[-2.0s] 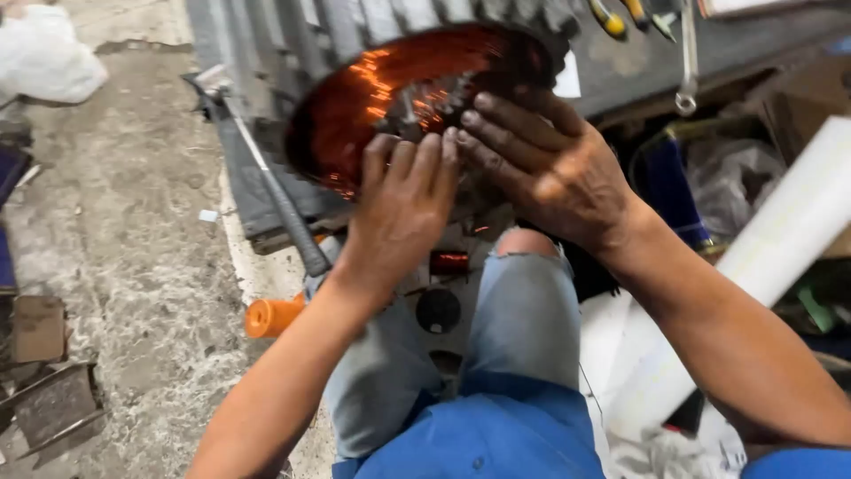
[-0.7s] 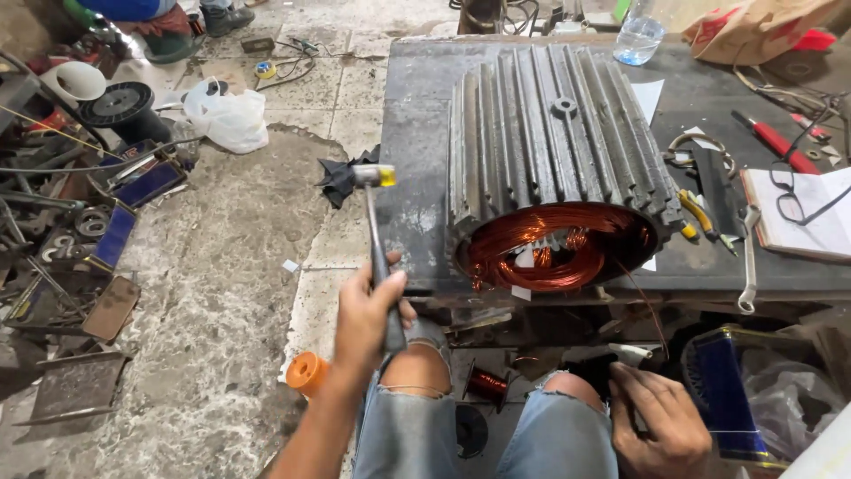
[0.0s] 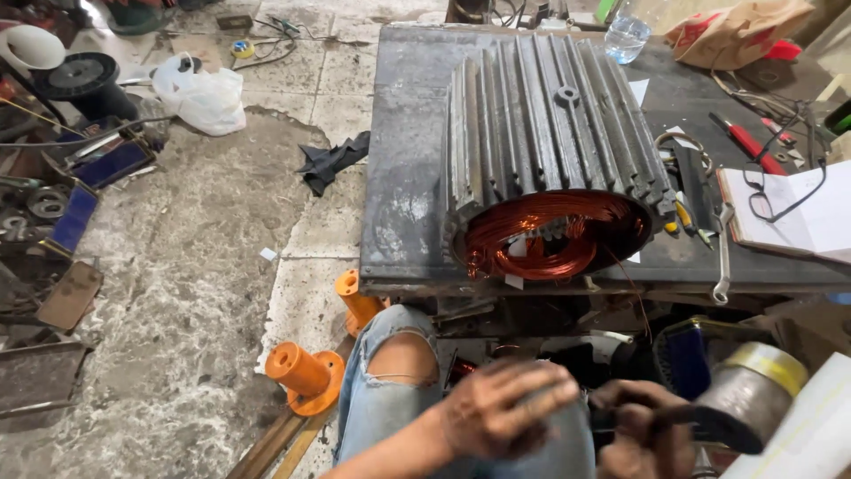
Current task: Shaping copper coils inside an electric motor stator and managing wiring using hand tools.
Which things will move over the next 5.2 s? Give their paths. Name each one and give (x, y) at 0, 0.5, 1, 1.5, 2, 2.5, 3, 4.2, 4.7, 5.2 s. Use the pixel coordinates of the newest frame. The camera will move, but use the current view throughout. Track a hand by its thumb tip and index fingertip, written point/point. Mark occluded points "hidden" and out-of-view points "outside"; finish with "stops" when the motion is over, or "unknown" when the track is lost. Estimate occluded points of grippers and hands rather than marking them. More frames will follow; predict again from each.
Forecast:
mallet with yellow-tipped metal head and dark grip: (678, 415) (652, 335) (605, 332) (581, 323) (607, 309) (619, 302) (606, 306) (615, 307) (643, 312) (713, 389)
left hand: (552, 432)/(571, 391) (543, 296)/(557, 263) (535, 293)/(546, 264) (530, 295)/(556, 272) (533, 294)/(543, 270) (536, 294)/(548, 266) (535, 292)/(544, 267) (539, 295)/(549, 266) (541, 298)/(553, 269) (570, 306)/(593, 277)
right hand: (633, 405)/(606, 397) (662, 382)/(687, 335) (629, 374)/(621, 333) (643, 348)/(591, 314) (639, 365)/(610, 296) (662, 355)/(645, 289) (656, 354)/(621, 288) (655, 373)/(640, 303) (645, 358)/(658, 310) (670, 413)/(724, 393)

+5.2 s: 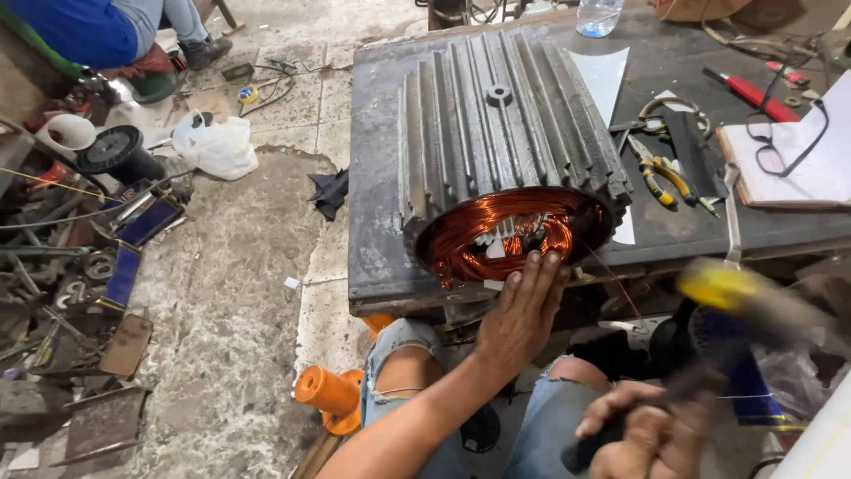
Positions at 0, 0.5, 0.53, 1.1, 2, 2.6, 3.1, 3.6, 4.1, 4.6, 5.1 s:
mallet with yellow-tipped metal head and dark grip: (685, 377) (498, 302) (499, 305) (501, 316) (536, 329) (557, 346) (616, 360) (574, 322) (584, 297) (574, 301) (594, 338)
left hand: (551, 302)/(566, 269) (570, 314)/(498, 283) (560, 309)/(522, 279) (545, 298)/(566, 268) (531, 297)/(565, 269) (546, 317)/(552, 285) (476, 299)/(488, 276) (474, 295)/(488, 271) (470, 294)/(485, 271) (469, 294)/(486, 270) (471, 305)/(493, 273)
right hand: (653, 405)/(708, 378) (572, 362)/(602, 335) (560, 363)/(582, 332) (500, 338)/(503, 291) (528, 367)/(525, 343) (561, 388)/(572, 331) (580, 390)/(627, 359) (592, 357)/(586, 318) (622, 331)/(593, 293) (600, 342)/(582, 298) (595, 371)/(603, 328)

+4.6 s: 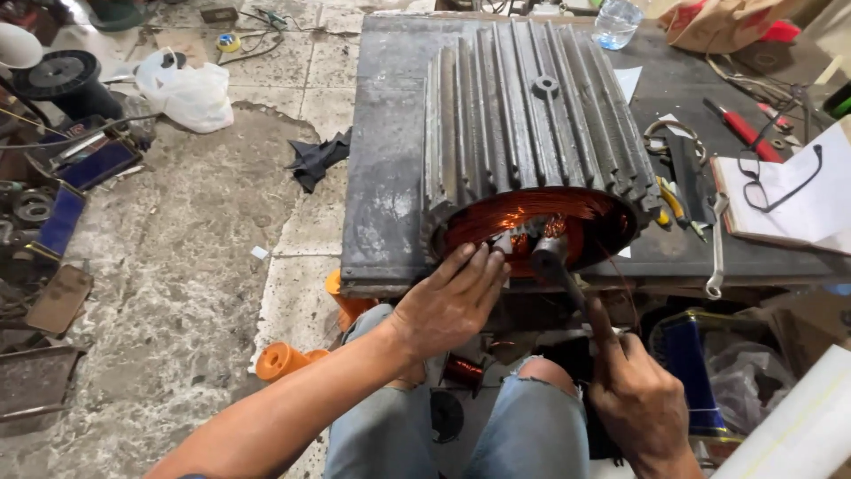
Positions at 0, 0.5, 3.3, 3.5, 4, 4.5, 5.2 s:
mallet with yellow-tipped metal head and dark grip: (585, 309) (610, 348) (538, 330) (537, 323) (539, 319) (619, 356) (615, 373)
left hand: (489, 290)/(509, 268) (490, 302)/(515, 271) (545, 306)/(579, 284) (550, 300)/(590, 285) (553, 286)/(599, 286) (519, 333)/(529, 306) (478, 285)/(492, 264)
right hand: (603, 351)/(598, 306) (609, 381)/(620, 339) (525, 343)/(521, 306) (541, 336)/(540, 290) (548, 343)/(544, 295) (611, 392)/(628, 350) (638, 368)/(604, 354)

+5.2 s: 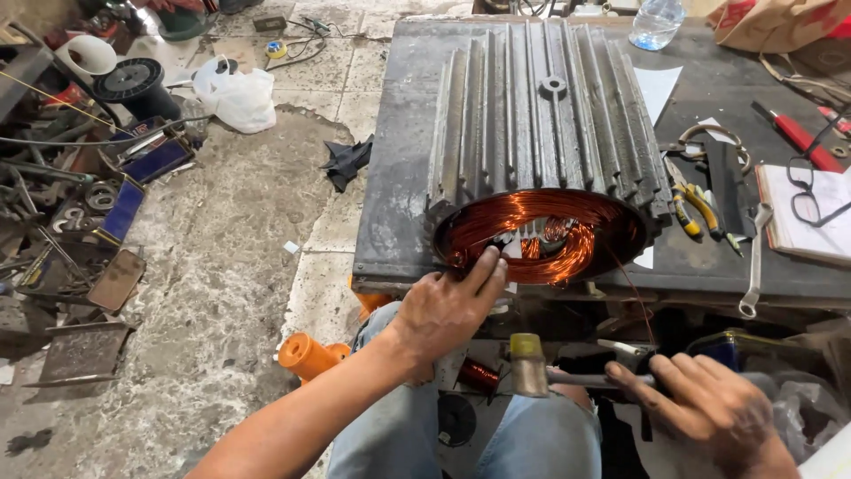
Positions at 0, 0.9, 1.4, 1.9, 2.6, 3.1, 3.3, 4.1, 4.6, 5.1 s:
mallet with yellow-tipped metal head and dark grip: (625, 382) (622, 360) (631, 387) (583, 309) (592, 293) (654, 360) (557, 330) (608, 342) (686, 258) (686, 293)
left hand: (485, 283)/(501, 262) (479, 279)/(502, 257) (569, 373)/(571, 300) (541, 317)/(567, 288) (532, 319)/(563, 295) (504, 330)/(537, 307) (517, 355)/(535, 332) (491, 351)/(496, 344) (536, 304)/(542, 265) (520, 284)/(526, 264)
right hand: (651, 379)/(614, 362) (654, 335)/(610, 325) (663, 375)/(616, 363) (599, 320)/(557, 299) (606, 302)/(589, 271) (643, 399)/(641, 388) (550, 380)/(565, 330) (613, 377)/(609, 355) (687, 271)/(700, 241) (550, 291)/(538, 268)

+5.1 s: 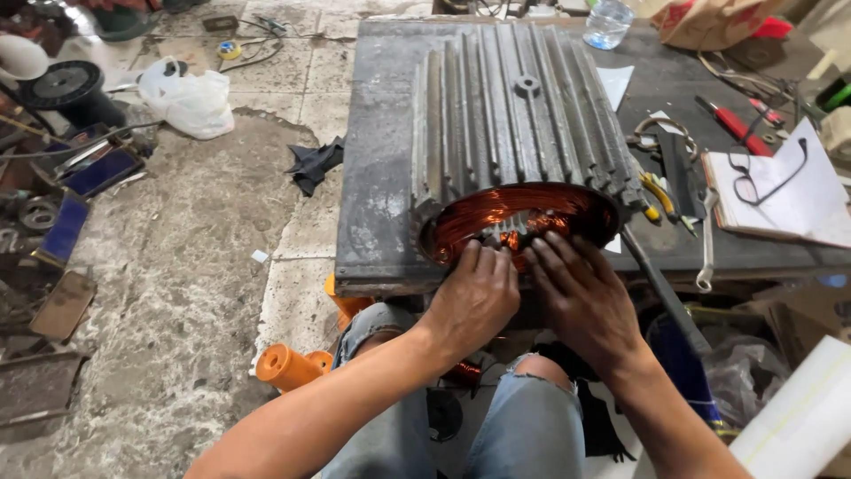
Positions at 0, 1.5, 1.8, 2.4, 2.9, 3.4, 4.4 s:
left hand: (504, 276)/(508, 257) outside (564, 301)/(583, 253) (565, 288)/(578, 258) (552, 287)/(562, 275) (554, 290)/(568, 284) (528, 312)/(536, 305)
right hand: (534, 280)/(522, 259) (633, 316)/(656, 290) (591, 328)/(613, 286) (580, 327)/(609, 294) (570, 279)/(597, 247) (566, 283)/(594, 245) (561, 274)/(586, 258)

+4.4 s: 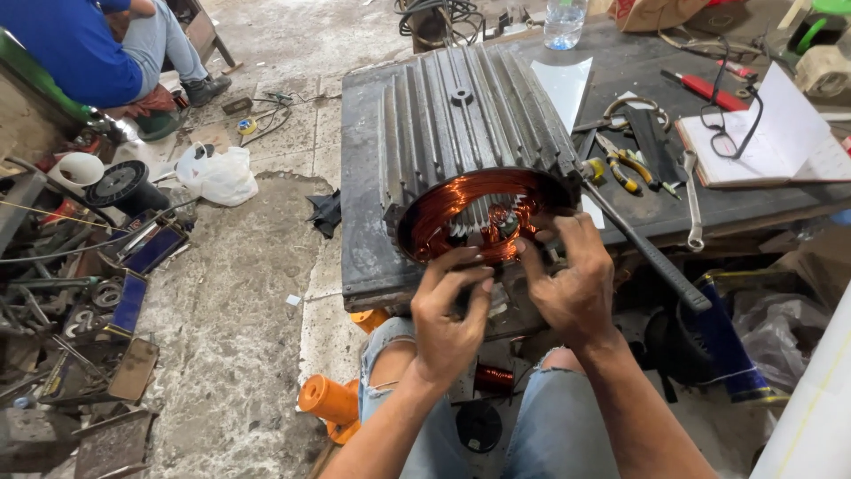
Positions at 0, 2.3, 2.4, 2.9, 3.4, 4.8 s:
left hand: (485, 276)/(489, 268) (499, 213)/(492, 192) (503, 214)/(487, 186) (499, 226)/(491, 210) (520, 232)/(502, 207) (549, 204)/(532, 193)
right hand: (514, 240)/(531, 222) (543, 208)/(559, 232) (553, 219)/(548, 221) (562, 213)/(564, 196) (564, 215)/(572, 200) (454, 256)/(445, 246)

